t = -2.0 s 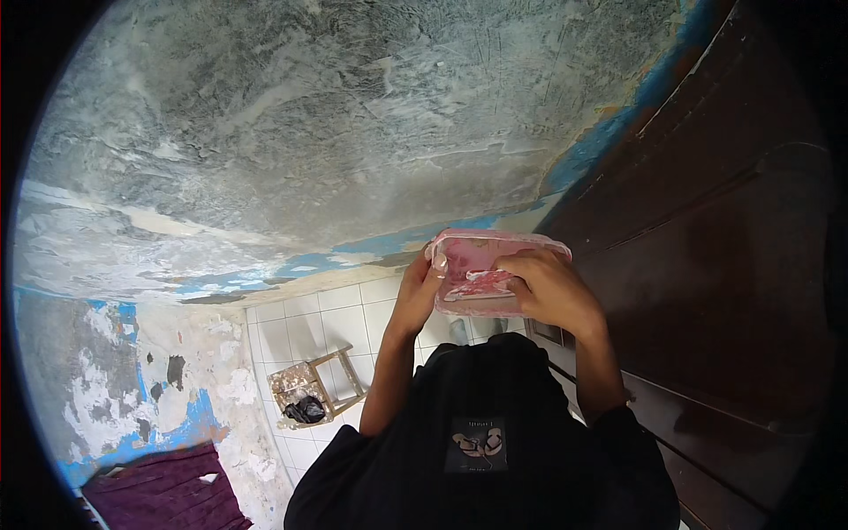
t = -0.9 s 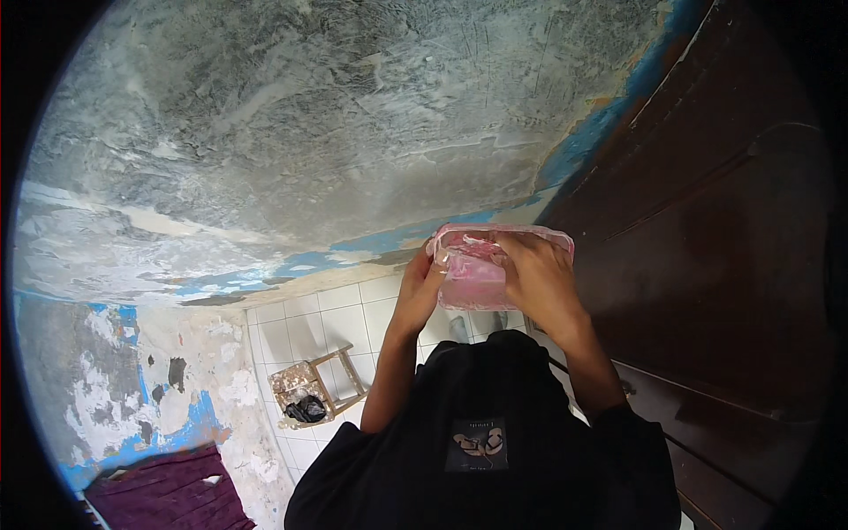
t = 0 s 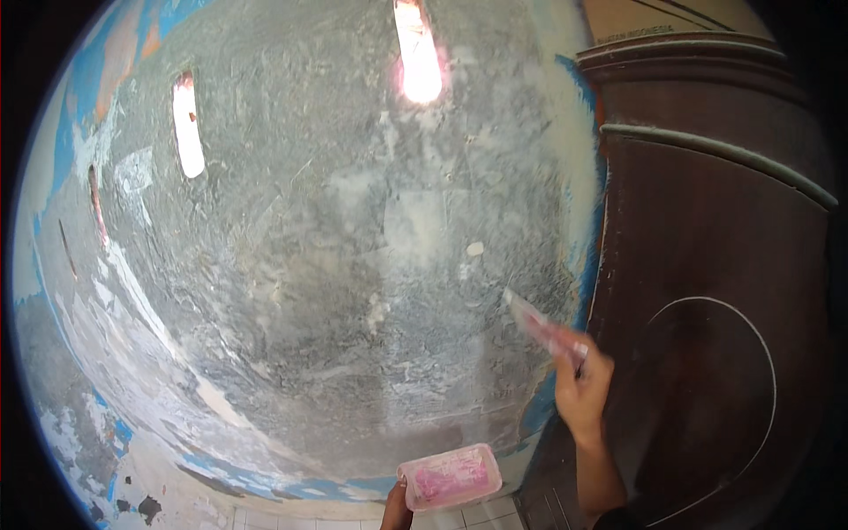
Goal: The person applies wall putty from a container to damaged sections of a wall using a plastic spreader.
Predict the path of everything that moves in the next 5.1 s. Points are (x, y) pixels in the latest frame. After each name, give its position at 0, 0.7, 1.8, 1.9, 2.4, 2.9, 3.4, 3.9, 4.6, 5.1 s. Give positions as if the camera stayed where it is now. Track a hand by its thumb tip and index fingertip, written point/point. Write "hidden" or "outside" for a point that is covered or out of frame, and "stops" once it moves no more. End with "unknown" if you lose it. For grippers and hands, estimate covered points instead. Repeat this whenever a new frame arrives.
red plastic putty spreader: (545, 330) (509, 52) (510, 117) (512, 78) (504, 99) (548, 31) (488, 53) (483, 99) (465, 62) (472, 90)
left hand: (400, 481)/(414, 472) (397, 472)/(411, 463) (401, 470)/(415, 459) (401, 464)/(420, 461) (400, 476)/(417, 468) (403, 480)/(414, 468) (401, 475)/(417, 468) (409, 481)/(419, 473) (406, 484)/(419, 477) (411, 478)/(424, 472)
right hand: (556, 347)/(556, 332) (523, 82)/(505, 46) (556, 134)/(516, 107) (560, 122)/(527, 92) (530, 126)/(507, 83) (553, 63)/(552, 40) (525, 93)/(492, 54) (521, 119)/(471, 87) (503, 79)/(461, 48) (502, 113)/(458, 86)

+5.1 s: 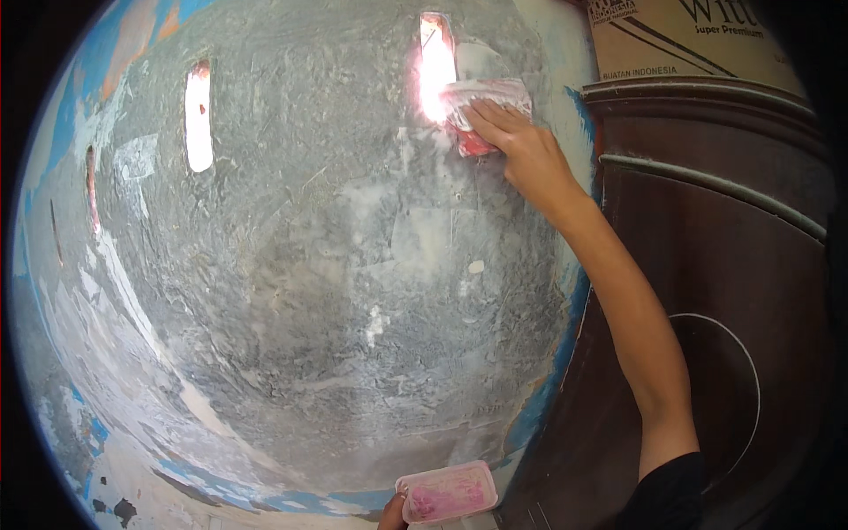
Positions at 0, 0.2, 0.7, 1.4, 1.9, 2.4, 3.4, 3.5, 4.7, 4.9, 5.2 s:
red plastic putty spreader: (486, 114) (505, 105) (492, 88) (526, 63) (547, 40) (499, 64) (492, 44) (493, 58) (567, 49) (559, 33) (512, 52)
right hand: (512, 138)/(474, 109) (550, 142)/(499, 99) (513, 117)/(481, 81) (540, 91)/(521, 53) (556, 71)/(550, 44) (531, 104)/(500, 55) (532, 63)/(503, 34) (532, 77)/(502, 48) (567, 85)/(569, 50) (563, 63)/(570, 48) (534, 90)/(530, 65)

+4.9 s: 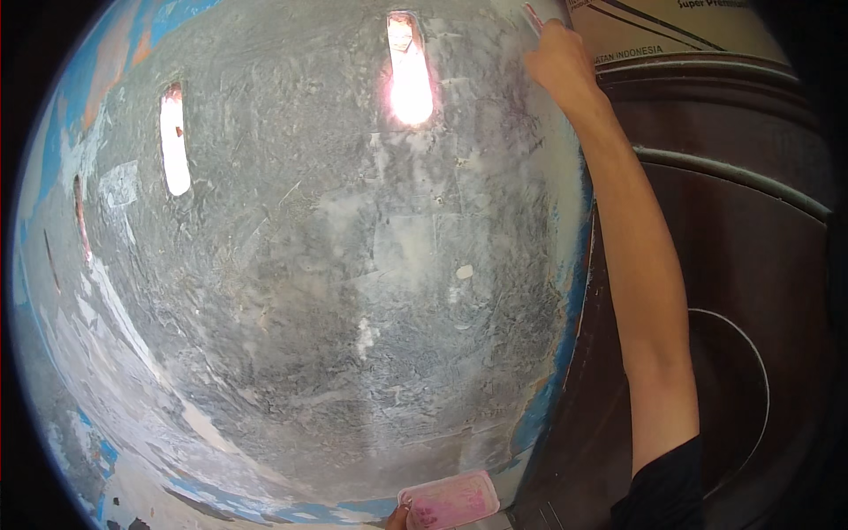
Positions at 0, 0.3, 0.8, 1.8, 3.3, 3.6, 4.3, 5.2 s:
pink plastic putty container: (451, 501) (446, 505) (456, 506) (446, 517) (412, 529) (414, 525) (418, 511) outside
red plastic putty spreader: (534, 21) (485, 46) (460, 144) (439, 148) (417, 153) (452, 179) (424, 523) outside
right hand: (541, 53)/(548, 37) (511, 83)/(505, 58) (474, 181)/(464, 140) (470, 169)/(450, 146) (450, 189)/(422, 136) (488, 219)/(459, 167) outside/(422, 519) outside/(476, 517)

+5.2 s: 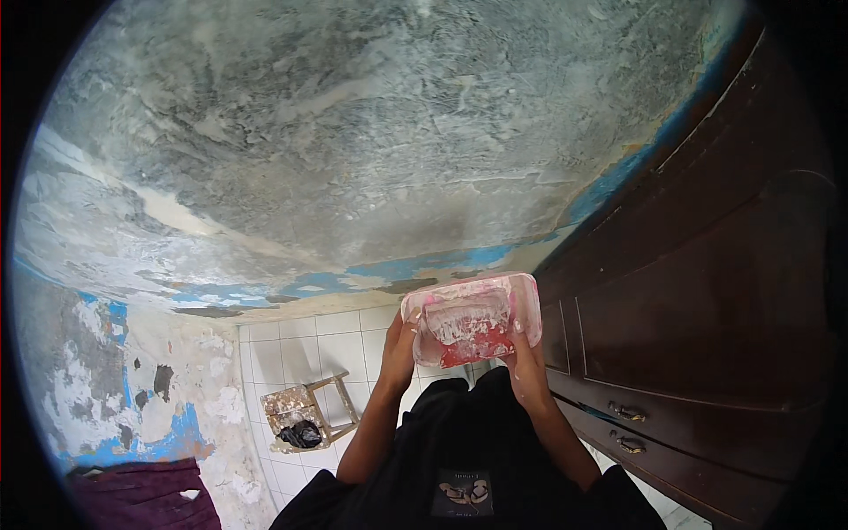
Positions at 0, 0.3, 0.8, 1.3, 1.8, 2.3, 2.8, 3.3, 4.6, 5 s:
pink plastic putty container: (470, 319) (491, 304) (497, 288) (489, 288) (486, 287) (485, 283) (482, 279) (486, 278) (486, 267) (489, 263)
red plastic putty spreader: (470, 333) (498, 314) (503, 294) (467, 277) (460, 274) (465, 268) (461, 269) (459, 270) (427, 103) hidden
left hand: (417, 315)/(423, 302) (493, 375)/(484, 328) (487, 325)/(495, 300) (448, 298)/(452, 282) (441, 297)/(444, 280) (441, 292)/(445, 274) (438, 291)/(442, 272) (441, 290)/(445, 271) (392, 151)/(396, 123) unknown
right hand: (514, 327)/(520, 304) (537, 309)/(538, 292) (544, 293)/(546, 275) (531, 289)/(533, 270) (526, 290)/(532, 268) (524, 286)/(532, 262) (522, 281)/(530, 259) (526, 283)/(533, 260) (534, 273)/(533, 256) (529, 270)/(532, 255)

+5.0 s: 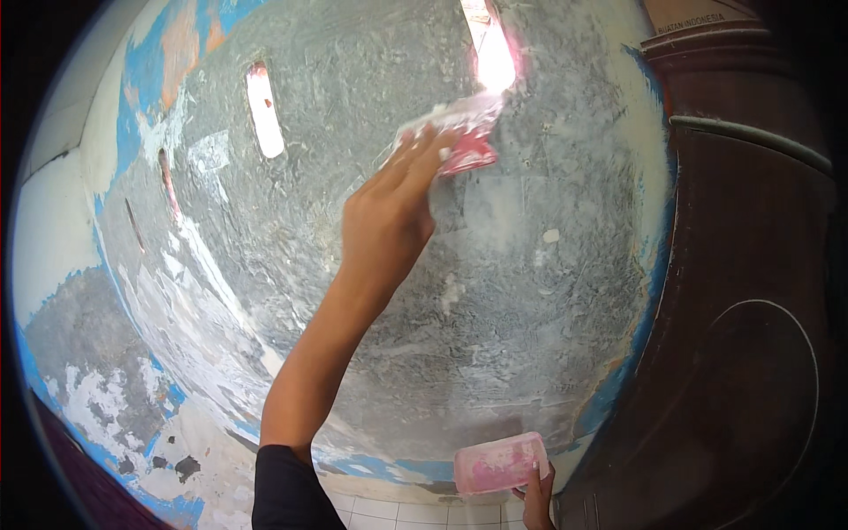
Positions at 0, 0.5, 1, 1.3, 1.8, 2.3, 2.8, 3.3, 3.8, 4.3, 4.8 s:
pink plastic putty container: (502, 464) (517, 462) (518, 467) (521, 471) (520, 472) (523, 481) (524, 482) (521, 486) stops
red plastic putty spreader: (453, 136) (477, 182) (476, 174) (415, 138) (421, 134) (480, 204) (471, 249) (491, 194) (431, 216) (405, 135) (429, 180)
left hand: (419, 179)/(449, 135) (439, 217)/(482, 174) (441, 218)/(480, 171) (399, 194)/(431, 142) (385, 190)/(420, 142) (437, 238)/(477, 186) (433, 274)/(475, 237) (464, 238)/(495, 189) (408, 259)/(441, 211) (398, 199)/(406, 144) (417, 234)/(438, 186)
right hand: (531, 468)/(541, 458) (547, 464)/(559, 455) (550, 465)/(560, 456) (553, 469)/(560, 457) (546, 473)/(560, 464) (550, 482)/(561, 471) (557, 477)/(562, 472) (548, 487)/(561, 476) (557, 485)/(565, 475) (548, 487)/(560, 476) (552, 487)/(557, 476)

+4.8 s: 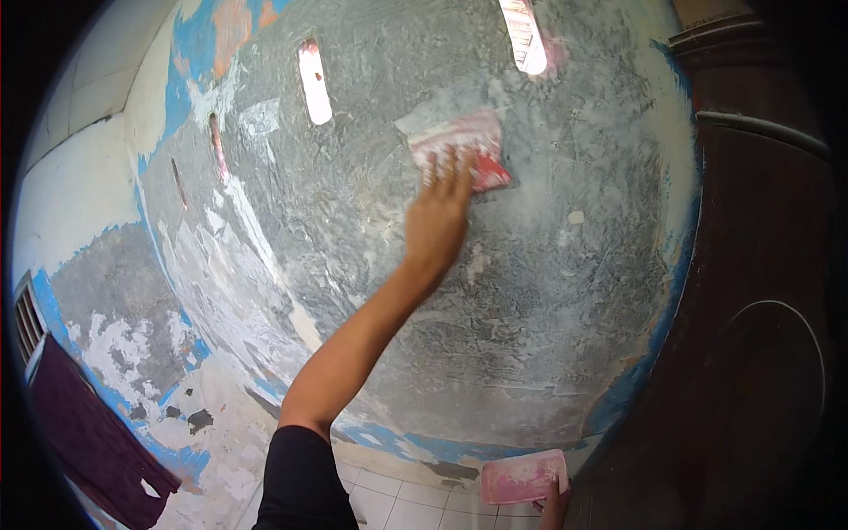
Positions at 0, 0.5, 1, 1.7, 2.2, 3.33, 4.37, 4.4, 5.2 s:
red plastic putty spreader: (461, 154) (438, 123) (519, 202) (466, 140) (422, 150) (432, 185) (337, 191) (330, 177) (393, 185)
left hand: (447, 203)/(468, 159) (431, 191)/(440, 132) (489, 244)/(519, 196) (463, 196)/(471, 143) (406, 210)/(423, 154) (402, 224)/(418, 188) (344, 217)/(347, 209) (334, 203)/(336, 191) (392, 230)/(391, 189)
right hand: (552, 479)/(560, 470) (553, 486)/(564, 478) (555, 486)/(568, 478) (561, 489)/(574, 487) (556, 489)/(573, 483) (541, 489)/(563, 480) (559, 487)/(564, 480) (559, 488)/(564, 480) (541, 486)/(547, 480)

